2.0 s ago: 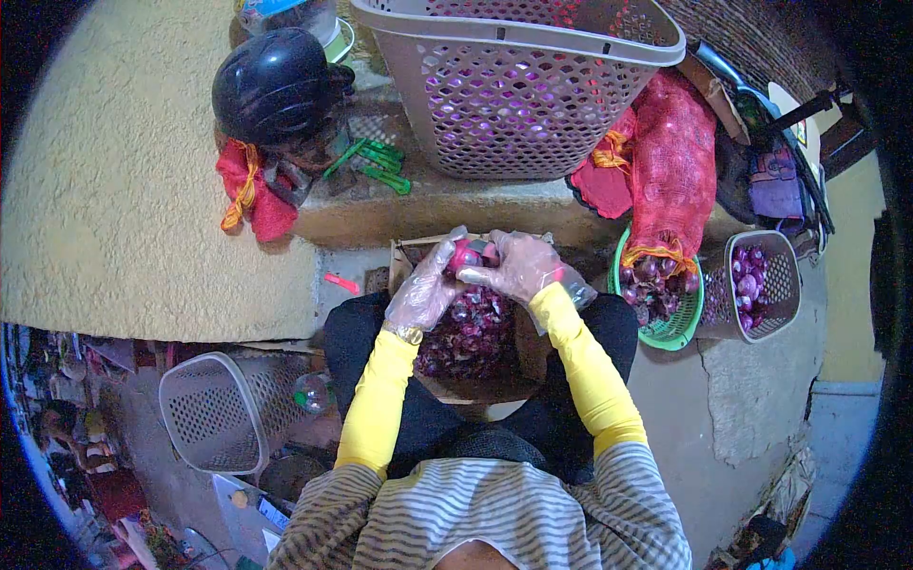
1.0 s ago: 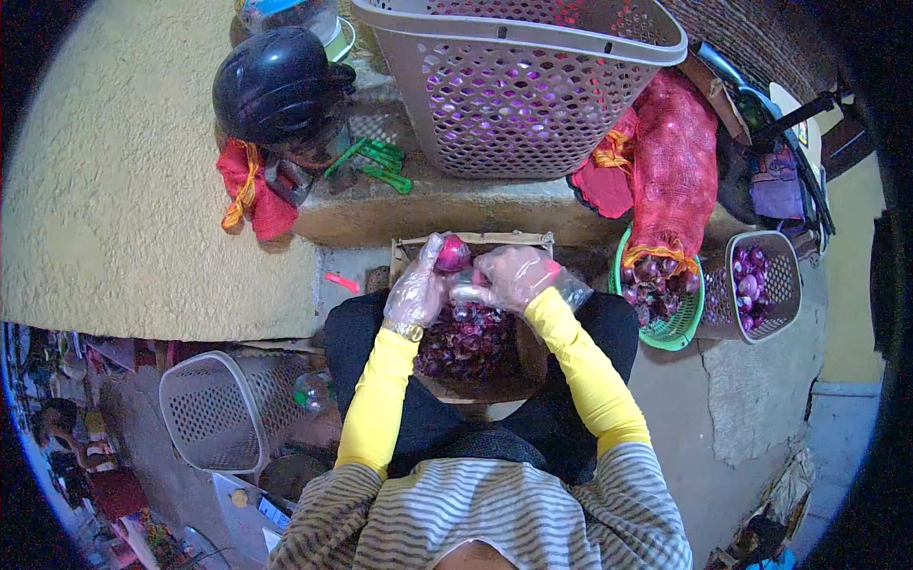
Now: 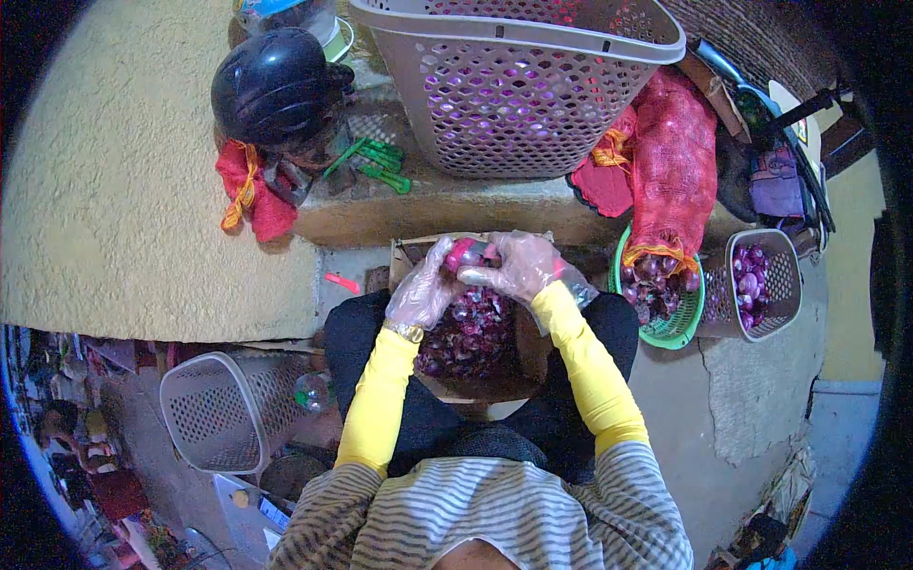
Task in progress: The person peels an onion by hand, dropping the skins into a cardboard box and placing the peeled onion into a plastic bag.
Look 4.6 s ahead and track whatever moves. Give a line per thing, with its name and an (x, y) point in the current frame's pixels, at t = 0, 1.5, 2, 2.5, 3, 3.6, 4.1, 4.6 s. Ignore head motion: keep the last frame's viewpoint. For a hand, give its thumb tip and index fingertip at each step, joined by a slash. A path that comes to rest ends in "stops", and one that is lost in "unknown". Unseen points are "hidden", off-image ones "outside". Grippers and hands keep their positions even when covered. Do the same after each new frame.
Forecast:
left hand: (447, 249)/(460, 239) (440, 239)/(466, 241) (438, 245)/(463, 244) outside (386, 209)/(412, 203) (431, 242)/(453, 234) (432, 238)/(452, 234) (437, 236)/(467, 235)
right hand: (463, 280)/(495, 255) (462, 280)/(493, 257) (455, 272)/(468, 243) (459, 253)/(470, 252) (466, 248)/(477, 233) (457, 264)/(467, 245) (468, 251)/(488, 257) (456, 277)/(491, 255)

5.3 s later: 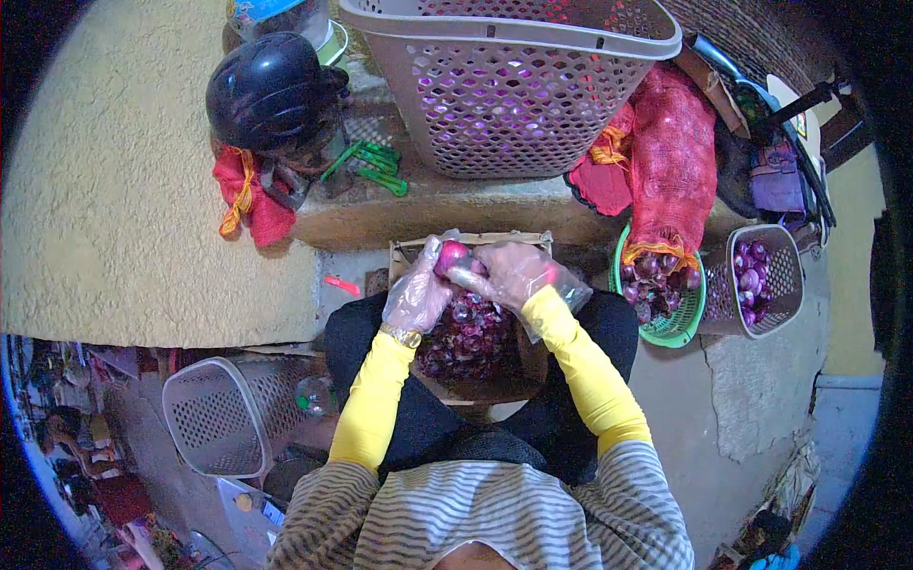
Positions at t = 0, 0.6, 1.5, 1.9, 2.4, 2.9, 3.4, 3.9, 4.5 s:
left hand: (429, 238)/(460, 236) (432, 241)/(460, 238) (415, 235)/(437, 233) (424, 236)/(455, 236) (442, 245)/(462, 241) (431, 237)/(462, 242) (431, 235)/(464, 235) (420, 235)/(455, 230) (420, 233)/(450, 227)

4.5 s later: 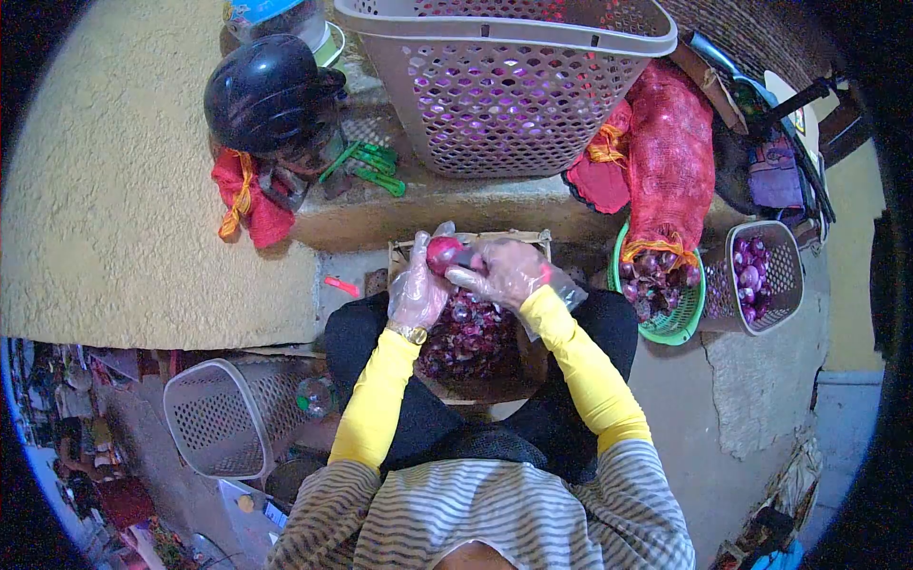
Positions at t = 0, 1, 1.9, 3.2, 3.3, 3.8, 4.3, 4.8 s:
left hand: (417, 233)/(447, 226) (428, 238)/(450, 230) (423, 234)/(446, 226) (417, 231)/(437, 222) (416, 231)/(436, 222) (435, 234)/(460, 227) (438, 235)/(464, 230) (425, 233)/(449, 227)
right hand: (450, 281)/(479, 273) (451, 264)/(481, 260) (450, 279)/(484, 264) (457, 279)/(478, 276) (459, 273)/(482, 272) (453, 273)/(494, 255) (451, 270)/(487, 257) (451, 294)/(481, 284)

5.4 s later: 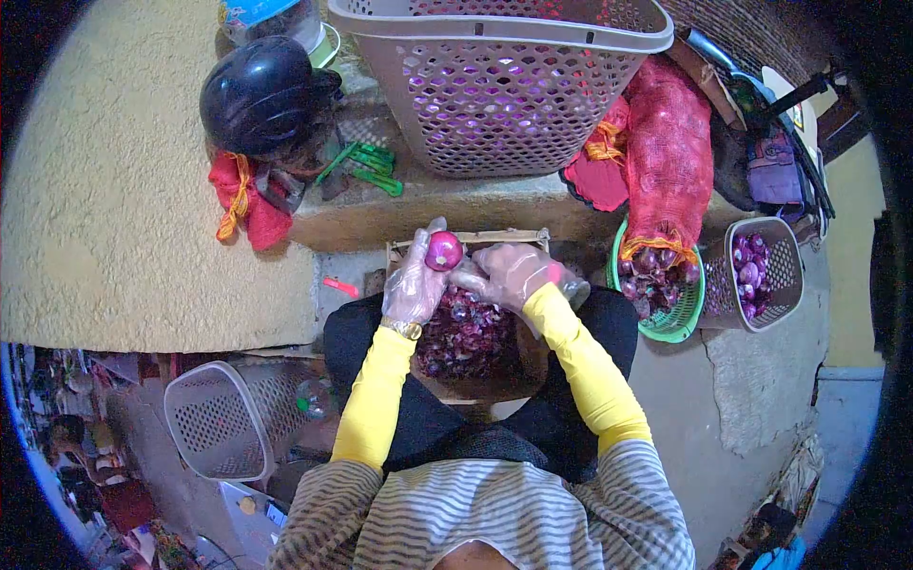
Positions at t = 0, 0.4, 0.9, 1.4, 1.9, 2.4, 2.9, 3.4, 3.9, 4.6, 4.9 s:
red onion: (444, 251) (454, 255) (455, 254) (444, 251) (426, 251) (427, 253) (444, 257) (455, 263) stops
small knife with pink handle: (476, 271) (487, 248) (482, 251) (477, 272) (481, 276) (478, 263) (489, 257) (487, 255) (486, 262) stops
left hand: (413, 233)/(436, 224) (434, 233)/(463, 227) (430, 235)/(460, 231) (414, 231)/(441, 226) (399, 233)/(421, 231) (397, 232)/(422, 226) (431, 239)/(447, 238) (443, 235)/(462, 248) (442, 234)/(465, 249) (447, 237)/(467, 250) (449, 238)/(467, 249)
right hand: (454, 280)/(485, 272) (454, 269)/(493, 250) (455, 260)/(486, 258) (454, 290)/(487, 281) (463, 291)/(488, 278) (468, 275)/(483, 268) (463, 281)/(494, 262) (462, 282)/(494, 259) (460, 280)/(492, 269) (457, 284)/(493, 267) (459, 276)/(492, 273)

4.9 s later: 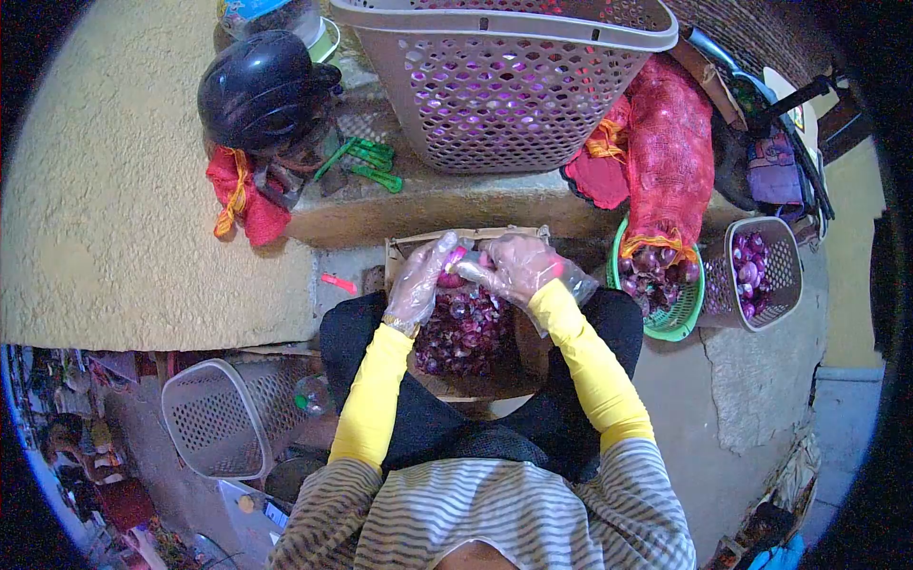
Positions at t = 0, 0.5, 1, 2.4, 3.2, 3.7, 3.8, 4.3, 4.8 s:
red onion: (455, 262) (450, 260) (453, 261) (451, 264) (453, 258) (435, 254) (431, 253) (438, 255) (436, 259)
small knife with pink handle: (485, 259) (481, 271) (486, 255) (484, 259) (477, 265) (483, 281) (482, 282) (483, 255) (482, 250)
left hand: (450, 235)/(468, 246) (440, 231)/(462, 243) (442, 233)/(462, 248) (441, 233)/(461, 246) (439, 232)/(456, 238) (414, 232)/(436, 230) (406, 229)/(426, 227) (426, 240)/(435, 228) (415, 231)/(440, 233)
right hand: (460, 273)/(492, 270) (460, 284)/(494, 278) (459, 281)/(492, 261) (458, 279)/(489, 264) (451, 277)/(483, 274) (461, 293)/(490, 283) (460, 296)/(486, 285) (462, 259)/(487, 258) (457, 271)/(487, 260)

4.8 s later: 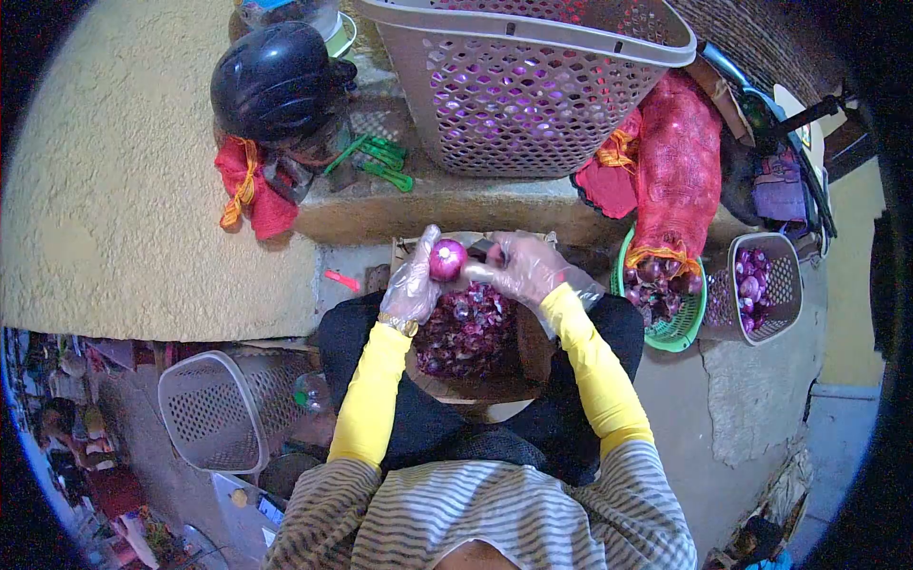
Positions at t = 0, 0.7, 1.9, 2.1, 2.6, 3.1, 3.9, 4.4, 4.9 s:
small knife with pink handle: (494, 254) (488, 262) (484, 263) (484, 265) (488, 264) (488, 260) (486, 266) (485, 273) (483, 289)
left hand: (427, 232)/(451, 235) (437, 230)/(464, 243) (421, 228)/(441, 226) (422, 226)/(445, 228) (437, 230)/(461, 242) (440, 231)/(464, 242) (451, 240)/(470, 246) (438, 230)/(467, 238) (440, 240)/(448, 226)
right hand: (468, 273)/(498, 264) (458, 287)/(489, 270) (465, 284)/(491, 263) (467, 277)/(492, 267) (463, 278)/(492, 263) (460, 285)/(494, 260) (463, 278)/(491, 274) (466, 284)/(495, 278) (464, 312)/(491, 293)

